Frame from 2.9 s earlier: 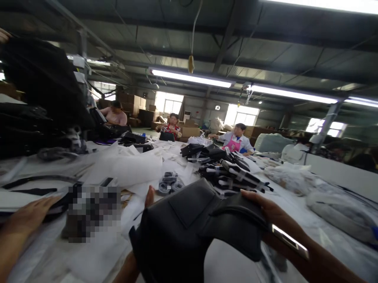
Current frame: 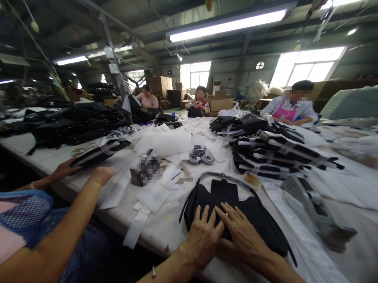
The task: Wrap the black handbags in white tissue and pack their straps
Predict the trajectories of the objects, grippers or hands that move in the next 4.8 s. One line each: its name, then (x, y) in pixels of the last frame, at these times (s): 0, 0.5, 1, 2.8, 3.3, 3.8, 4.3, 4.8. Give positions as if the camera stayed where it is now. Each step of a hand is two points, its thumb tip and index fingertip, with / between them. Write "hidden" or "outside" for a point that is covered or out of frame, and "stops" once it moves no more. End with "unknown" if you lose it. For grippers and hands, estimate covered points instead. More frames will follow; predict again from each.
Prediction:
black handbag with gold clasp: (230, 216) (223, 219) (227, 215) hidden hidden (227, 210) (204, 203) (253, 212)
white tissue sheet: hidden hidden hidden hidden hidden (173, 143) (242, 200) (219, 205)
left hand: (222, 235)/(225, 218) (218, 249)/(212, 218) (220, 246)/(213, 212) (197, 175)/(194, 171) (181, 165)/(182, 162) (180, 142)/(179, 133) (236, 231)/(242, 231) (250, 270)/(249, 217)
right hand: (220, 240)/(215, 210) (225, 234)/(217, 212) (226, 231)/(222, 210) unknown

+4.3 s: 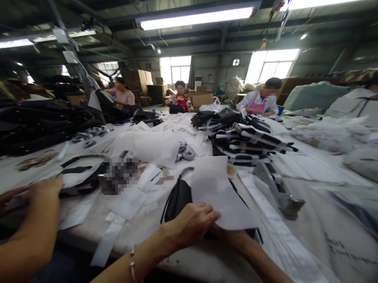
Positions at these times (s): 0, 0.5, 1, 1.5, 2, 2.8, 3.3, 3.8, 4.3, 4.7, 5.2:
black handbag with gold clasp: (184, 200) (229, 201) (181, 212) (209, 205) (208, 207) (208, 205) (208, 208) stops
white tissue sheet: (217, 193) (196, 202) (203, 187) (211, 197) (205, 201) (206, 199) (206, 201) stops
left hand: (212, 225)/(217, 223) (224, 259)/(224, 208) (218, 202)/(226, 189) (209, 221)/(216, 208) (206, 224)/(209, 219) (209, 225)/(212, 211) (208, 227)/(212, 219) (212, 229)/(212, 220) (210, 227)/(210, 224) (211, 229)/(210, 224) (217, 233)/(209, 228)
right hand: (206, 222)/(204, 214) (209, 222)/(202, 209) (205, 219)/(203, 207) (215, 221)/(209, 217) (218, 220)/(213, 224) (228, 218)/(223, 223) (201, 197)/(203, 204) (208, 208)/(207, 212) (209, 209)/(207, 213) (211, 210)/(208, 214) (207, 212)/(206, 216)

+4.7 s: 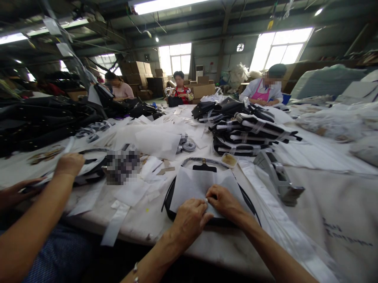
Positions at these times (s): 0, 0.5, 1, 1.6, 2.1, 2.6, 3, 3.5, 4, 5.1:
white tissue sheet: (207, 191) (207, 190) (206, 193) (208, 195) (205, 196) (204, 198) (205, 200) (205, 201) (205, 202) (206, 206)
left hand: (210, 215)/(209, 211) (215, 218)/(209, 214) (202, 195)/(206, 195) (202, 196)/(206, 190) (198, 182)/(197, 184) (200, 183)/(195, 183) (200, 182)/(194, 184) (200, 182)/(194, 184) (198, 181)/(194, 183) (199, 196)/(209, 199)
right hand: (210, 197)/(208, 202) (207, 200)/(205, 203) (207, 201)/(204, 202) (206, 180)/(203, 183) (205, 182)/(205, 184) (205, 178)/(209, 185) (204, 180)/(210, 187) (204, 180)/(211, 186) (209, 174)/(214, 165) (206, 177)/(213, 191)

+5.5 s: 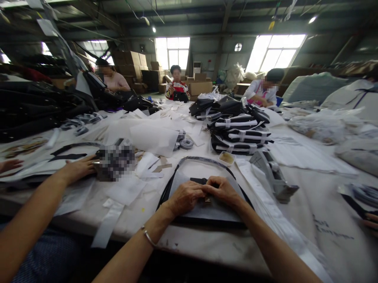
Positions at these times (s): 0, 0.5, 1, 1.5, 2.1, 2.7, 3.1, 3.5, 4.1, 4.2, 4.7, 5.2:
left hand: (198, 195)/(208, 199) (196, 193)/(208, 198) (195, 191)/(205, 196) (195, 190)/(205, 195) (195, 191)/(206, 197) (196, 191)/(205, 198) (195, 192)/(206, 200) (195, 193)/(202, 202) (196, 199)/(201, 205) (200, 212)/(207, 209) (199, 222)/(209, 211) (190, 217)/(196, 206)
right hand: (204, 186)/(209, 193) (207, 205)/(206, 203) (206, 204)/(205, 203) (204, 193)/(209, 201) (214, 208)/(210, 209) (212, 212)/(208, 209) (211, 210)/(208, 210) (212, 211)/(214, 213) (211, 212)/(212, 210) (210, 212)/(212, 211) (210, 217)/(211, 213) (208, 221)/(210, 213)

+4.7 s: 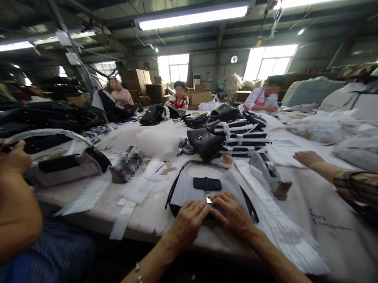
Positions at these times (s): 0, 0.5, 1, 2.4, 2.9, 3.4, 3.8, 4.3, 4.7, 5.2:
white tissue sheet: (207, 194) (207, 194) (207, 194) (197, 194) (201, 193) (203, 191) (206, 190) (205, 187) (207, 188) (206, 191)
long white padding sheet: hidden hidden hidden hidden hidden outside (216, 220) (204, 212) (208, 211) (213, 213)
left hand: (203, 214)/(211, 205) (194, 211)/(199, 201) (198, 219)/(203, 205) (36, 149)/(17, 143) unknown
right hand: (212, 210)/(212, 207) (210, 214)/(212, 207) (210, 219)/(206, 203) (217, 210)/(205, 200) (214, 211)/(203, 199) (213, 212)/(203, 199) (215, 224)/(204, 197) (218, 214)/(204, 199) (216, 208)/(205, 199) (221, 208)/(212, 203)

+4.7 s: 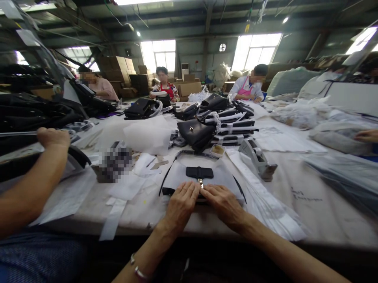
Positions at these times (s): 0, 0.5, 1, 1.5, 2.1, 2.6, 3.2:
black handbag with gold clasp: (200, 181) (199, 182) (197, 179) (192, 175) stops
white tissue sheet: (199, 178) (198, 181) (197, 175) (192, 172) (189, 174) stops
long white padding sheet: (201, 200) (206, 202) (185, 198) (164, 194) (215, 193) stops
left hand: (194, 197)/(201, 186) (196, 203)/(202, 190) (194, 191)/(200, 183) (192, 188)/(198, 176) (187, 190)/(195, 185) stops
right hand: (209, 196)/(198, 189) (214, 195)/(204, 192) (205, 197)/(200, 181) (200, 188)/(199, 187) (215, 153)/(214, 149) (238, 158)/(239, 162) (244, 176)/(243, 178)

